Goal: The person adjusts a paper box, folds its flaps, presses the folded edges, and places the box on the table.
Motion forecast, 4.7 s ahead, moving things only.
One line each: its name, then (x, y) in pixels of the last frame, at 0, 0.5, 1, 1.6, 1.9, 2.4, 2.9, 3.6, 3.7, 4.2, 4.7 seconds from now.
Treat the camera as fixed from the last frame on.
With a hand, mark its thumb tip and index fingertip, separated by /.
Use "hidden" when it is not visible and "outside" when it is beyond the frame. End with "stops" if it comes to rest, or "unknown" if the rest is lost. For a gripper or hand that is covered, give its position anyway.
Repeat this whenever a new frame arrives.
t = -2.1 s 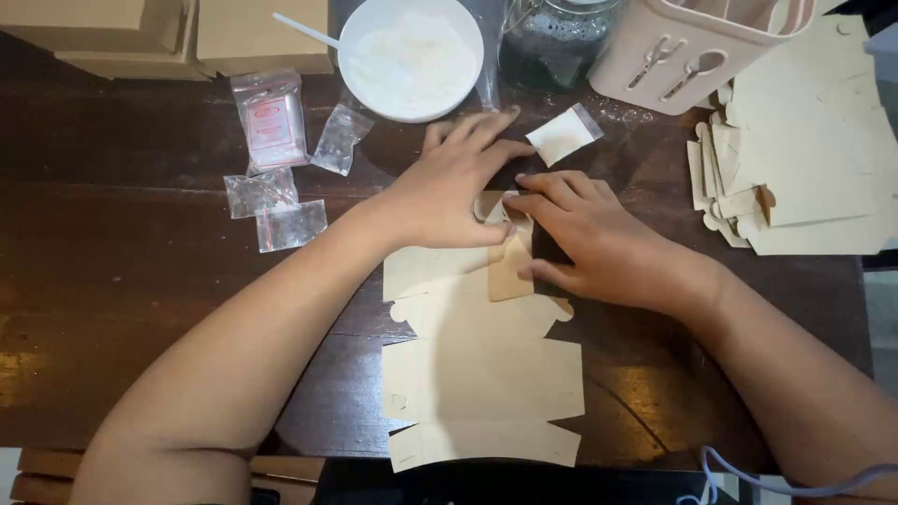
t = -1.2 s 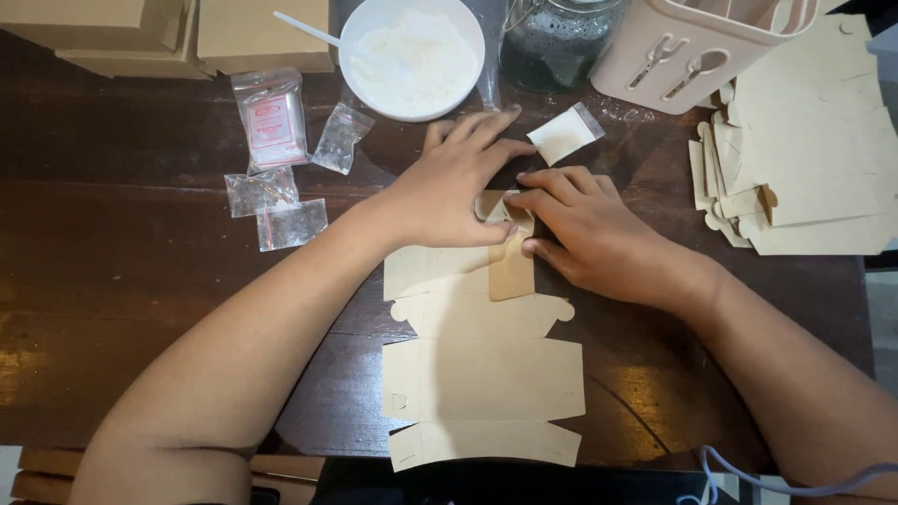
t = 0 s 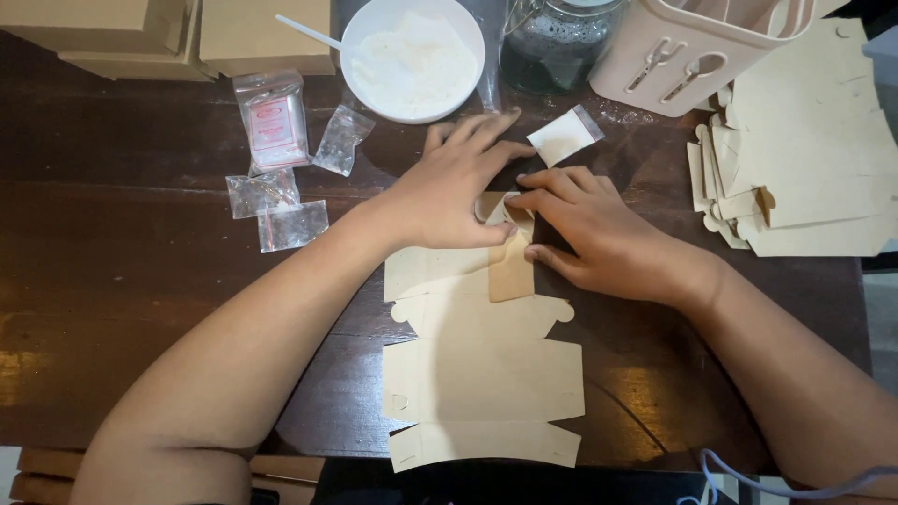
flat die-cut kraft paper box: (481, 323) (481, 322) (480, 323) (490, 299) (503, 290) (500, 314) (484, 319) (487, 321) (487, 321) (490, 321) (497, 311)
left hand: (510, 236)/(525, 153) (509, 235)/(524, 153) (511, 234)/(523, 155) (769, 299)/(770, 320) (767, 321)/(772, 338) (670, 455)/(701, 463) (485, 232)/(493, 247) (511, 253)/(487, 227) (511, 253)/(488, 227) (513, 252)/(491, 227) (447, 271)/(433, 190)
right hand: (526, 255)/(514, 210) (521, 278)/(514, 212) (519, 288)/(513, 212) (538, 247)/(533, 176) (569, 247)/(564, 168) (558, 254)/(543, 191) (531, 258)/(520, 204) (534, 285)/(517, 201) (534, 296)/(518, 200) (536, 293)/(519, 200) (538, 284)/(528, 195)

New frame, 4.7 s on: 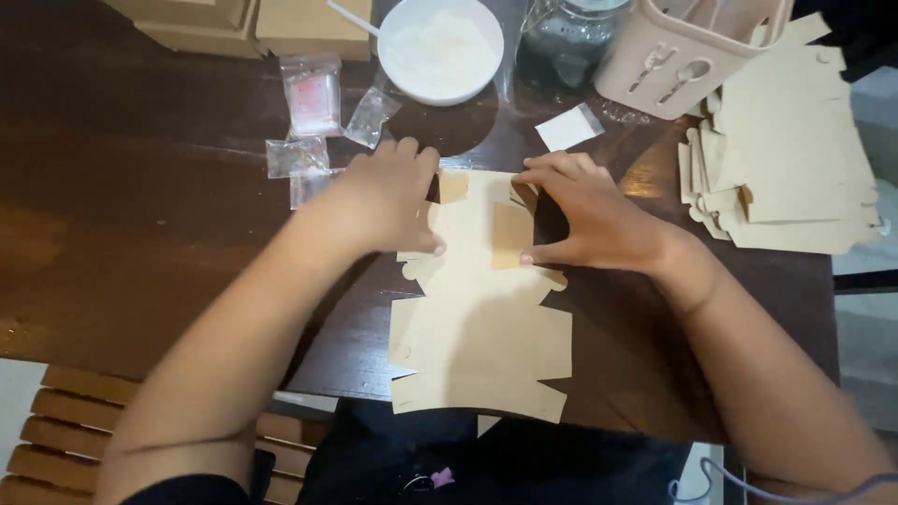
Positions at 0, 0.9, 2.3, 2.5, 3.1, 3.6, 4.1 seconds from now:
flat die-cut kraft paper box: (481, 290) (490, 279) (516, 278) (517, 281) (527, 299) (518, 304) (520, 322)
left hand: (435, 249)/(426, 170) (454, 234)/(451, 168) (498, 202)/(511, 154) (503, 206)/(510, 161) (519, 187)/(508, 164) (532, 165)/(499, 176) (541, 189)/(509, 185)
right hand: (522, 265)/(518, 180) (549, 209)/(547, 150) (563, 187)/(558, 151) (541, 205)/(541, 180) (480, 273)/(477, 267) (477, 253)/(479, 245) (491, 273)/(477, 261)

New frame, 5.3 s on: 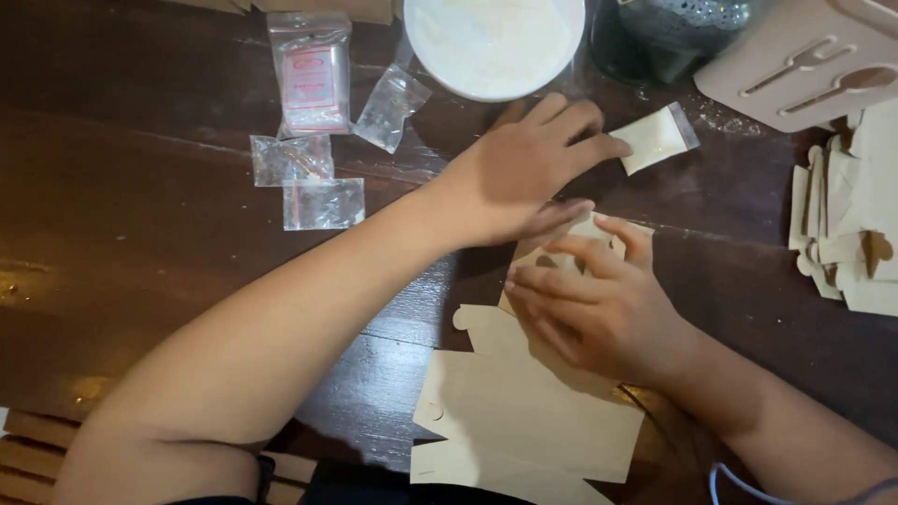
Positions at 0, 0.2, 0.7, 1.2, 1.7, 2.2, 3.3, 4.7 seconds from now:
small zip bag filled with white powder: (654, 137) (656, 137) (629, 148) (607, 157) (607, 161) (606, 165) (609, 155) (608, 148)
left hand: (585, 203)/(621, 150) (579, 201)/(642, 162) (578, 189)/(626, 162) (566, 186)/(601, 168) (597, 219)/(633, 146) (607, 222)/(635, 123) (591, 183)/(630, 130) (599, 202)/(629, 132)

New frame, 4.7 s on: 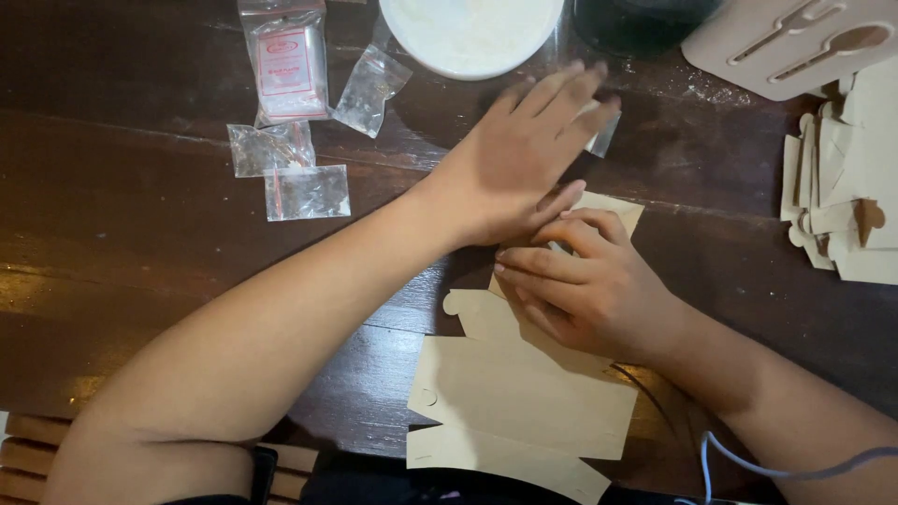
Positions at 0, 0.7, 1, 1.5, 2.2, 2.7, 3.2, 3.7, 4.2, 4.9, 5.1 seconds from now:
small zip bag filled with white powder: (592, 123) (597, 102) (601, 102) (605, 105) (632, 99) stops
left hand: (585, 180)/(613, 105) (587, 195)/(617, 116) (585, 191)/(606, 106) (590, 186)/(617, 94) (585, 194)/(615, 114) (577, 166)/(574, 66) (578, 169)/(579, 85) (577, 166)/(582, 96) (578, 164)/(567, 79) (578, 165)/(593, 107) (578, 167)/(579, 122)

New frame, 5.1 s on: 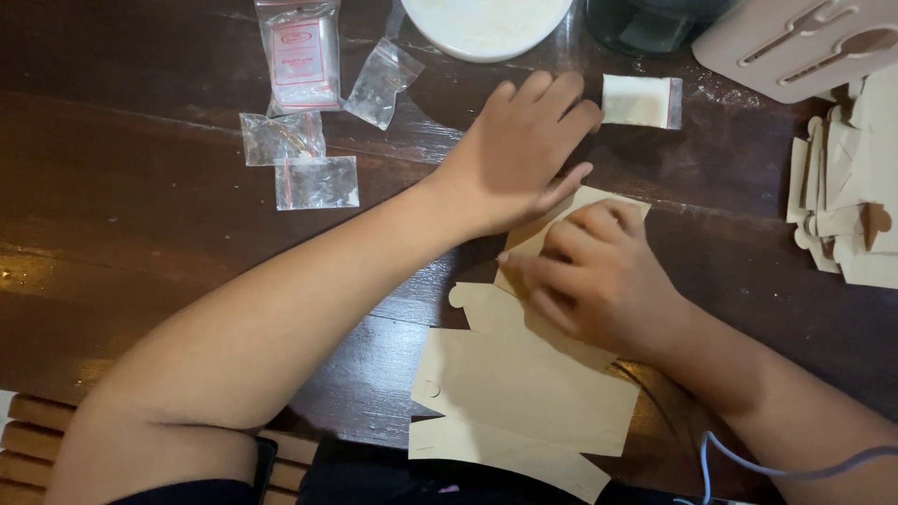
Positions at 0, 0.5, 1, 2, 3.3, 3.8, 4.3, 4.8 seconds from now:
left hand: (585, 167)/(589, 122) (582, 178)/(551, 171) (582, 179)/(553, 172) (620, 347)/(628, 357) (575, 453)/(584, 355) stops
right hand: (514, 265)/(515, 268) (527, 259)/(507, 247) (516, 256)/(510, 253) (525, 249)/(505, 238) (538, 279)/(491, 248) (532, 252)/(505, 213) (520, 294)/(492, 266) (521, 279)/(495, 248)

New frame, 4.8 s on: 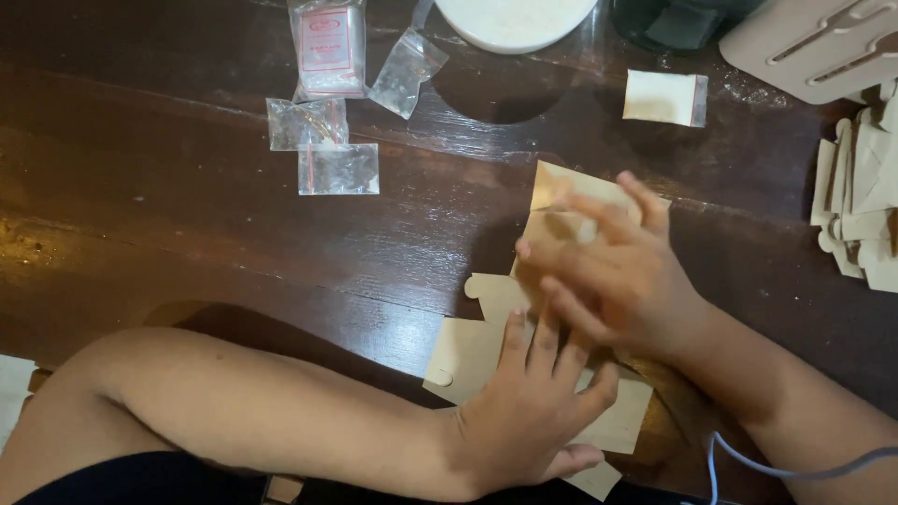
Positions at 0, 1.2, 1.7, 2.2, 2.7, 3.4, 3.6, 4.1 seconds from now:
right hand: (548, 282)/(524, 250) (573, 247)/(541, 235) (559, 271)/(535, 246) (549, 301)/(529, 281) (551, 279)/(529, 257) (540, 308)/(531, 289) (560, 256)/(539, 232) (548, 281)/(534, 273)

